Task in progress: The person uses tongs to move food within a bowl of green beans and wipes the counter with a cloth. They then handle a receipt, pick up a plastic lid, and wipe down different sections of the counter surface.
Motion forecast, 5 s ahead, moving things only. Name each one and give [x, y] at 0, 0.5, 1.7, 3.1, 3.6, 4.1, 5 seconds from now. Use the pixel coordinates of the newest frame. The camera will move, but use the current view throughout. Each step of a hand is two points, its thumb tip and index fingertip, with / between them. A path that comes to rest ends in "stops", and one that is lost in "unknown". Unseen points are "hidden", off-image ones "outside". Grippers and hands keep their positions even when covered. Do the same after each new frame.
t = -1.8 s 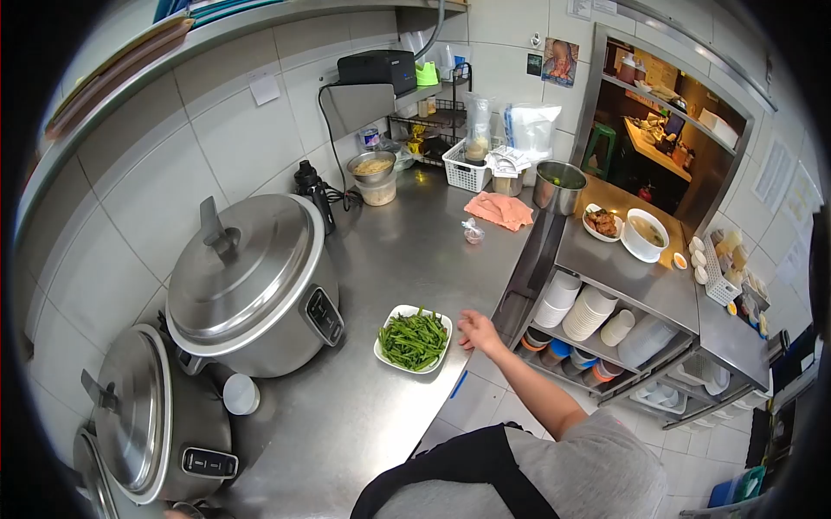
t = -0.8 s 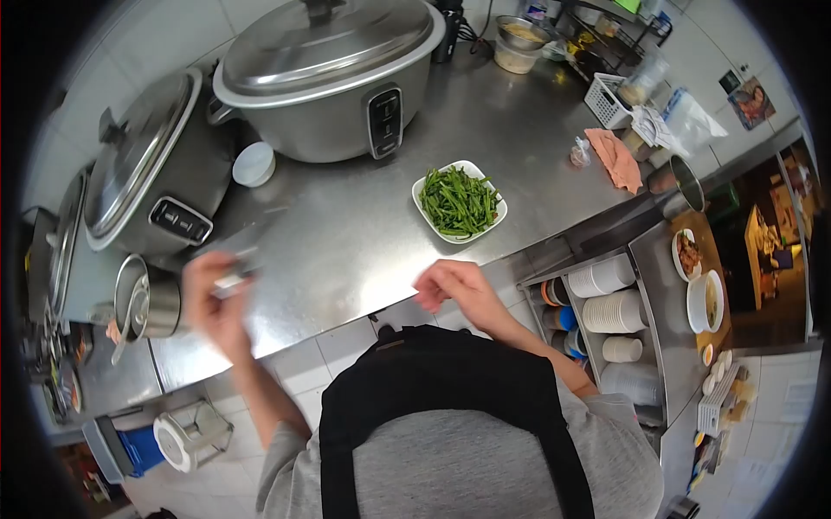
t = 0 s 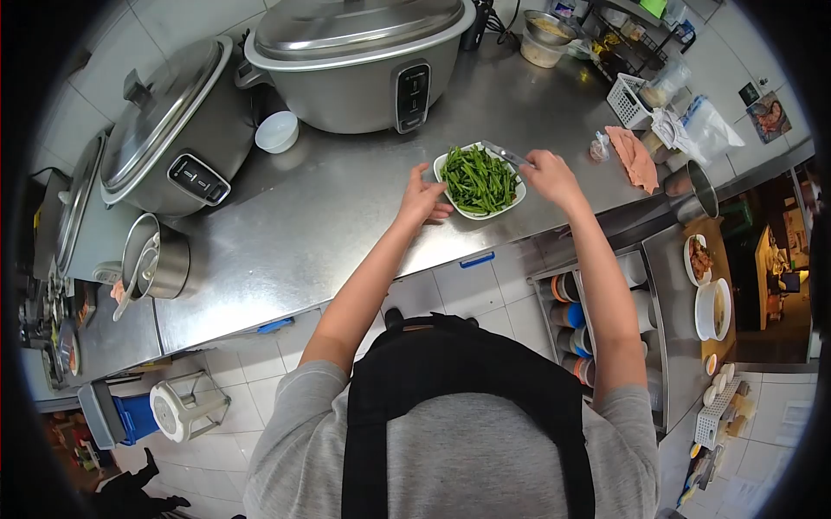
metal tongs: [509, 156] [498, 153] [505, 161] [525, 159] [534, 178] [545, 166] [539, 134]
right hand: [524, 167]/[528, 163] [512, 161]/[515, 156] [524, 166]/[528, 162] [543, 171]/[543, 163] [552, 191]/[556, 184] [564, 178]/[563, 166] [579, 128]/[576, 121]

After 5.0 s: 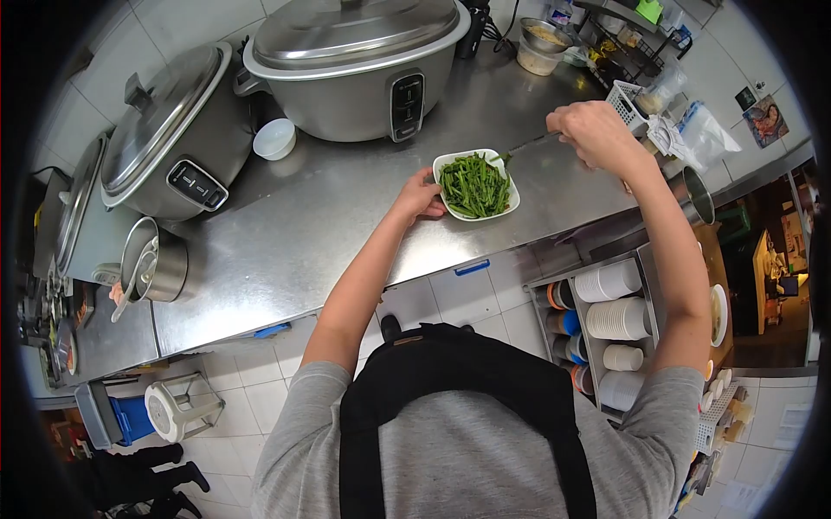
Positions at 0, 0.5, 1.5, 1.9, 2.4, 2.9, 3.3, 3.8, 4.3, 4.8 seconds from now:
metal tongs: [530, 143] [520, 165] [386, 207] [189, 248] [157, 243] [125, 233] [132, 232] [132, 230] hidden hidden
crumpled pink cloth: [628, 164] [628, 164] [628, 164] [628, 164] [628, 164] [628, 164] [628, 164] [628, 164] [624, 159] [656, 163]
left hand: [442, 189]/[434, 171] [399, 206]/[395, 198] [388, 290]/[381, 268] [208, 275]/[219, 274] [155, 231]/[148, 231] [111, 231]/[114, 244] [116, 229]/[115, 232] [121, 227]/[121, 229] [285, 239]/[285, 226] [441, 208]/[438, 203]
right hand: [570, 136]/[567, 130] [549, 170]/[546, 160] [412, 226]/[400, 210] [318, 289]/[298, 227] [413, 231]/[418, 190] [485, 216]/[479, 200] [514, 217]/[512, 202] [587, 209]/[585, 198] [633, 178]/[634, 170] [694, 147]/[688, 144]

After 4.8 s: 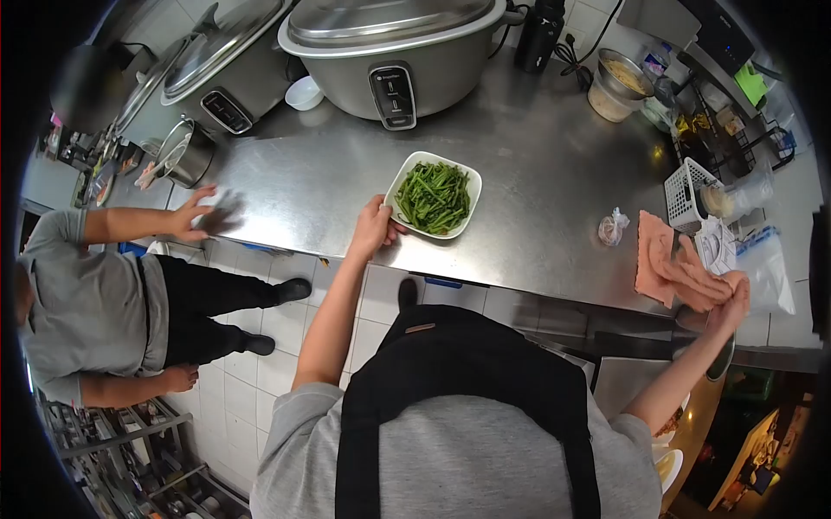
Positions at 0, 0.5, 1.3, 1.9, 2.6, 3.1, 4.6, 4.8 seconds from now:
square white bowl of green beans: [434, 195] [416, 174] [415, 173] [415, 173] [415, 173] [415, 175] [392, 178] [392, 178]
crumpled pink cloth: [688, 274] [627, 268] [549, 239] [523, 255] [544, 242] [517, 233] [526, 239] [529, 239]
left hand: [388, 206]/[395, 200] [372, 168]/[379, 162] [384, 197]/[376, 194] [516, 243]/[512, 246] [378, 217]/[382, 221] [380, 197]/[385, 180] [313, 144]/[304, 139] [317, 123]/[302, 114]
right hand: [741, 279]/[737, 271] [700, 239]/[693, 227] [564, 208]/[558, 205] [555, 221]/[554, 230] [589, 211]/[589, 213] [509, 154]/[509, 160] [526, 254]/[532, 230] [521, 253]/[531, 230]

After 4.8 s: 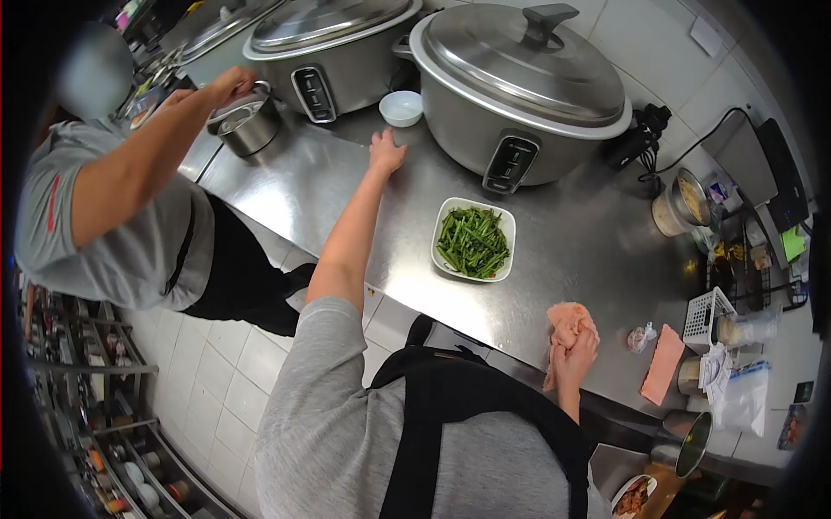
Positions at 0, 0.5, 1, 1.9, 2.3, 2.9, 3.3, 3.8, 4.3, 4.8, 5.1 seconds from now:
square white bowl of green beans: [473, 240] [473, 240] [435, 215] [419, 206] stops
crumpled pink cloth: [569, 330] [582, 342] [577, 329] [600, 364] [605, 364] [592, 451] [587, 503] [592, 485] [616, 397] [602, 343] [601, 341]
small round white bowl: [401, 108] [388, 134] [365, 186] stops
left hand: [404, 147]/[389, 130] [386, 153]/[378, 146] [363, 243]/[343, 223] [543, 340]/[546, 311] [544, 342]/[549, 313] [537, 340]/[541, 315] [532, 337]/[536, 312] [537, 342]/[536, 313] stops
right hand: [563, 345]/[579, 327] [548, 304]/[565, 286] [463, 242]/[472, 228] [597, 373]/[604, 358] [598, 373]/[608, 361] [614, 432]/[621, 430] [580, 505]/[581, 498] [585, 479]/[602, 475] [622, 392]/[638, 375] [579, 346]/[591, 326] [580, 345]/[592, 325]

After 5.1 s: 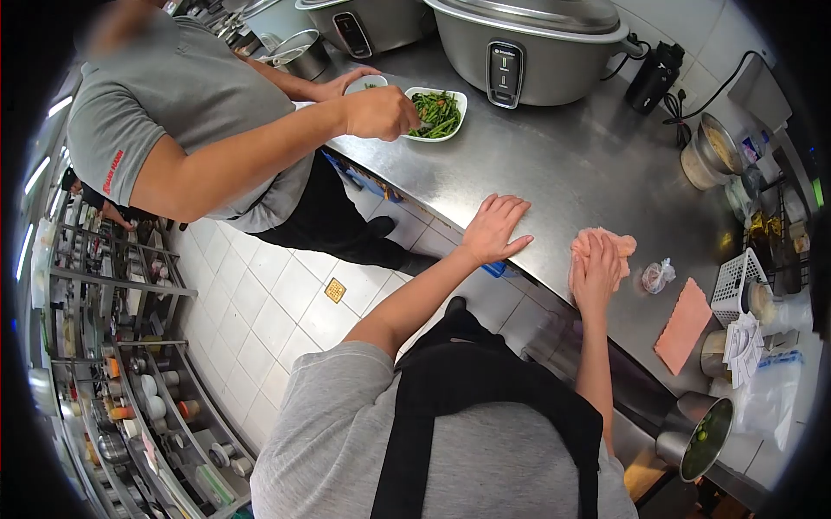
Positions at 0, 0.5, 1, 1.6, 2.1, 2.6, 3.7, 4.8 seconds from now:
crumpled pink cloth: [604, 254] [604, 255] [605, 254] [602, 253] [602, 253] [601, 252] [595, 241] [581, 189]
right hand: [581, 257]/[594, 235] [580, 257]/[594, 235] [581, 257]/[594, 235] [581, 258]/[594, 235] [581, 258]/[594, 236] [581, 257]/[594, 235] [580, 255]/[593, 232] [378, 87]/[375, 100]

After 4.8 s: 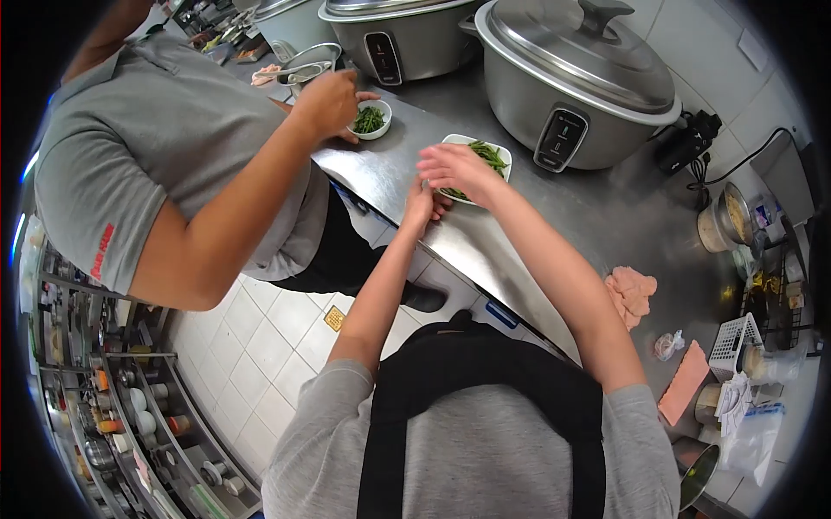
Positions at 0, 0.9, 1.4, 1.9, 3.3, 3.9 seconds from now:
square white bowl of green beans: [476, 169] [496, 192] [577, 259] [604, 281] stops
metal tongs: hidden [412, 122] [631, 252] [624, 251] [639, 273] [620, 254]
left hand: [432, 179]/[432, 173] [468, 211]/[469, 208] [541, 272]/[537, 247] [571, 293]/[568, 267] stops
right hand: [431, 145]/[422, 155] [403, 108]/[388, 111] [632, 274]/[635, 260] [642, 260]/[646, 257] [655, 286]/[658, 282] [641, 258]/[640, 254]

